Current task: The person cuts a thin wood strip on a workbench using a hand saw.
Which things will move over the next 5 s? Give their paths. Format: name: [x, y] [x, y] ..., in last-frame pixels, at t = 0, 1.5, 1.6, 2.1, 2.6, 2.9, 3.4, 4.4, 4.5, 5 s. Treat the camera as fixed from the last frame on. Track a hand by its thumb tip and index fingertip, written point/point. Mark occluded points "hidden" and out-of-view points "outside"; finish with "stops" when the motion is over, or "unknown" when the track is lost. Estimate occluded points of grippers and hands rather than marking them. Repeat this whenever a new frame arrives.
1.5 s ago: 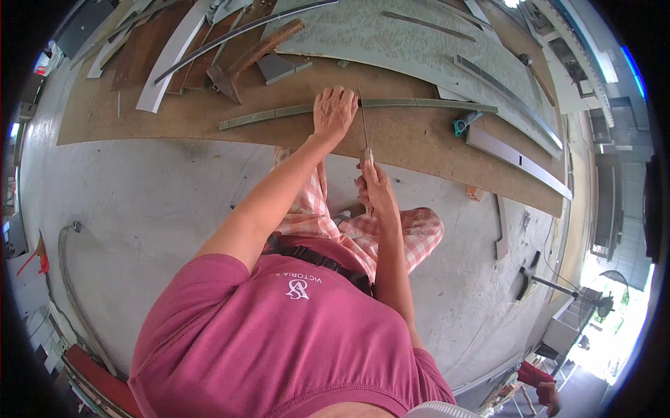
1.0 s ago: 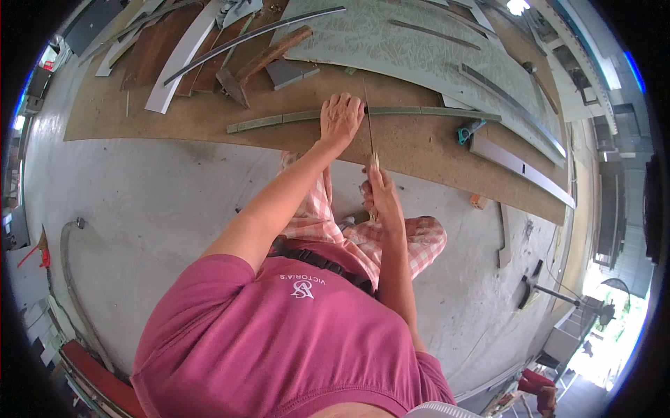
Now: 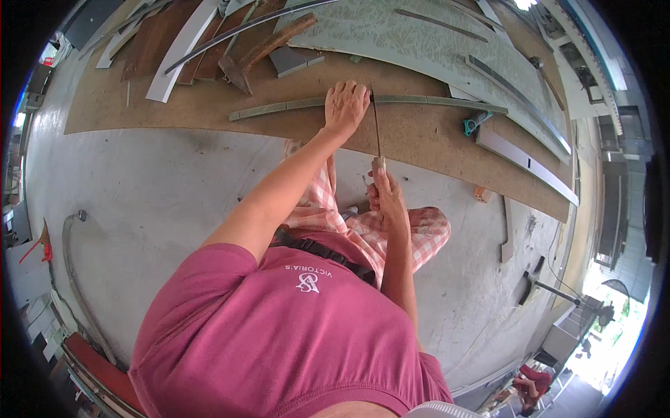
hand saw with wooden handle: [379, 157] [387, 156] [388, 156] [390, 151] [389, 141] [387, 156] [392, 156] [388, 152] [391, 142] [390, 138]
thin grey-green wood strip with notches: [380, 99] [333, 91] stops
left hand: [367, 94]/[361, 95] [375, 92]/[372, 84] stops
right hand: [381, 166]/[370, 175] [390, 168]/[377, 176] [389, 168]/[378, 176] [390, 157]/[379, 168] [391, 152]/[379, 164] [389, 163]/[377, 177] [393, 165]/[382, 178] [390, 160]/[378, 174] [394, 152]/[382, 166] [391, 144]/[381, 157]

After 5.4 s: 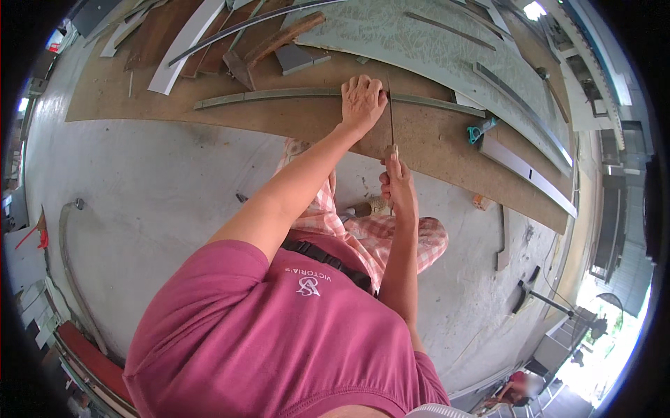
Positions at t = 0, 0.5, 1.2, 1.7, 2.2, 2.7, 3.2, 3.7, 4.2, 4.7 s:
hand saw with wooden handle: [393, 145] [390, 147] [393, 147] [395, 144] [390, 154] [390, 166] [393, 174] [414, 181] [407, 180] [397, 178]
thin grey-green wood strip with notches: [335, 92] [334, 93] [334, 92] [338, 92] [334, 92] [333, 92] [335, 92] [328, 93] [285, 96] [298, 96]
left hand: [380, 94]/[376, 89] [378, 94]/[376, 89] [379, 93]/[377, 89] [381, 94]/[377, 90] [378, 94]/[375, 90] [378, 92]/[376, 89] [380, 93]/[376, 90] [379, 101]/[379, 92] [337, 105]/[337, 94] [398, 108]/[398, 103]
right hand: [393, 155]/[381, 166] [391, 156]/[381, 168] [393, 156]/[380, 168] [395, 154]/[383, 167] [391, 162]/[381, 175] [392, 172]/[378, 183] [394, 183]/[383, 192] [416, 193]/[399, 198] [408, 192]/[391, 195] [400, 188]/[383, 193]

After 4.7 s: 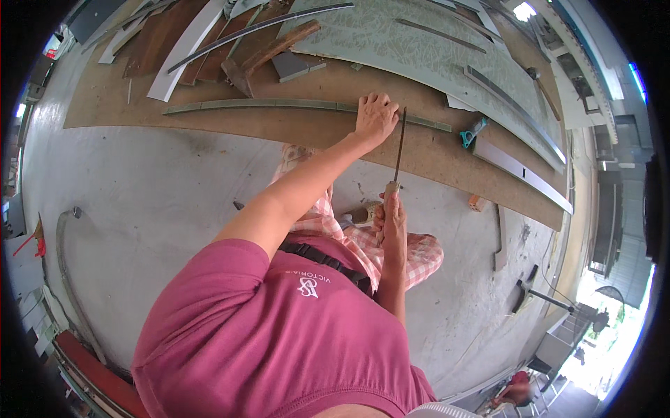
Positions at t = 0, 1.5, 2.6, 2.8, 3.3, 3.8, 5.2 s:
hand saw with wooden handle: [395, 182] [403, 163] [401, 178] [403, 161] [402, 159] [404, 167] [405, 156]
right hand: [398, 192]/[381, 198] [403, 174]/[389, 185] [403, 186]/[390, 196] [402, 170]/[391, 182] [402, 169]/[390, 179] [406, 175]/[392, 185] [404, 164]/[391, 176]

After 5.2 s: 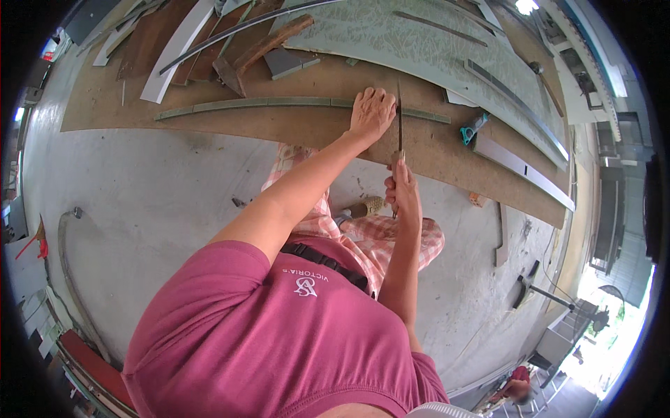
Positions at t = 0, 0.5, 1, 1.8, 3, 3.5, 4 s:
hand saw with wooden handle: [400, 152] [396, 160] [396, 169] [396, 168] [397, 162] [396, 171] [399, 153]
right hand: [400, 160]/[386, 172] [398, 169]/[385, 181] [398, 173]/[385, 184] [397, 172]/[385, 183] [397, 173]/[385, 184] [396, 175]/[385, 186] [398, 162]/[385, 174]

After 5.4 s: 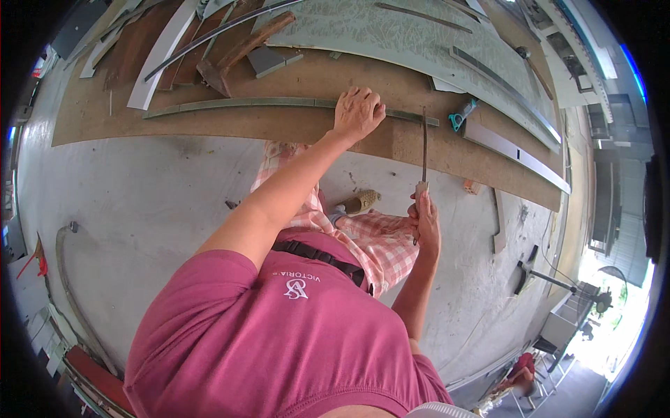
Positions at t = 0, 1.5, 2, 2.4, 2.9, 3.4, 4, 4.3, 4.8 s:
hand saw with wooden handle: [424, 182] [421, 171] [419, 181] [418, 177] [417, 184] [423, 183] [422, 166] [420, 173] [422, 165]
left hand: [381, 107]/[374, 107] [389, 117]/[373, 106] stops
right hand: [426, 191]/[411, 199] [422, 179]/[410, 189] [420, 187]/[409, 196] [422, 183]/[410, 193] [419, 190]/[407, 199] [424, 189]/[411, 198] [423, 175]/[406, 184] [423, 183]/[410, 190] [424, 175]/[410, 183]

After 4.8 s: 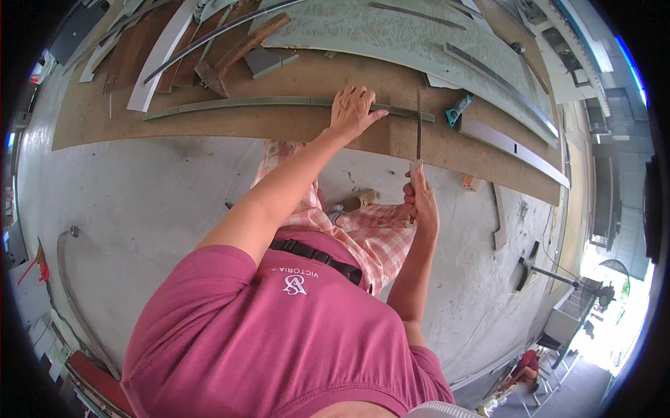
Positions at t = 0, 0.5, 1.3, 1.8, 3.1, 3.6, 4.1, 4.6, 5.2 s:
hand saw with wooden handle: [418, 161] [416, 166] [376, 166] [380, 157] [379, 162] [377, 174] [379, 173] [377, 168] [380, 166]
left hand: [383, 114]/[368, 103] [383, 115]/[368, 104] [327, 82]/[319, 67] stops
right hand: [420, 171]/[406, 179] [417, 174]/[405, 182] [379, 176]/[364, 183] [381, 169]/[369, 178] [381, 172]/[368, 182] [379, 182]/[368, 194] [380, 181]/[366, 190] [378, 179]/[366, 189] [383, 174]/[370, 183]

